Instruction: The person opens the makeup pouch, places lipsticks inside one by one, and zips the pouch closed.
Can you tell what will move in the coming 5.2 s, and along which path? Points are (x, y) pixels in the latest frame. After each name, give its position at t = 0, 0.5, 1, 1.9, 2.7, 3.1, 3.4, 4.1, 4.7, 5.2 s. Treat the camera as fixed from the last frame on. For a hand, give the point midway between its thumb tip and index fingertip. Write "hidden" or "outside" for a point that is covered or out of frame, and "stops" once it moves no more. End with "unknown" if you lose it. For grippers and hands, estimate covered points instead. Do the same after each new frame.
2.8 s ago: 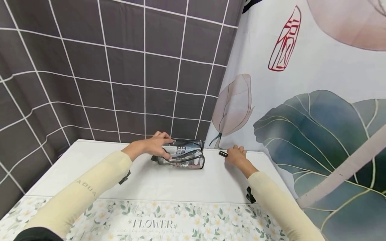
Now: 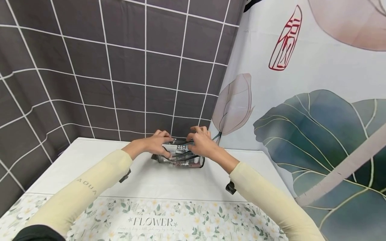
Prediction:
left hand: (175, 149) (174, 148) (175, 147) (188, 149) (189, 149) (190, 150) (190, 150) (190, 150) (191, 149) (192, 147)
right hand: (190, 145) (202, 140) (211, 147) (207, 157) (208, 159) (211, 157) (215, 151) (204, 144) (198, 145) (200, 145)

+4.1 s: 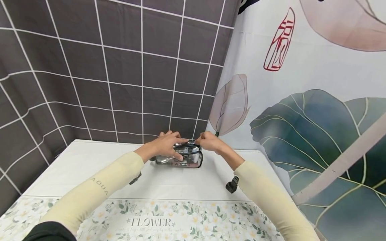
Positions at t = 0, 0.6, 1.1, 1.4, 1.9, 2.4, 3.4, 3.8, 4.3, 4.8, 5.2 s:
left hand: (188, 151) (188, 149) (189, 147) (190, 150) (192, 148) (192, 146) (171, 145) (164, 143) (153, 146) (151, 154) (152, 155)

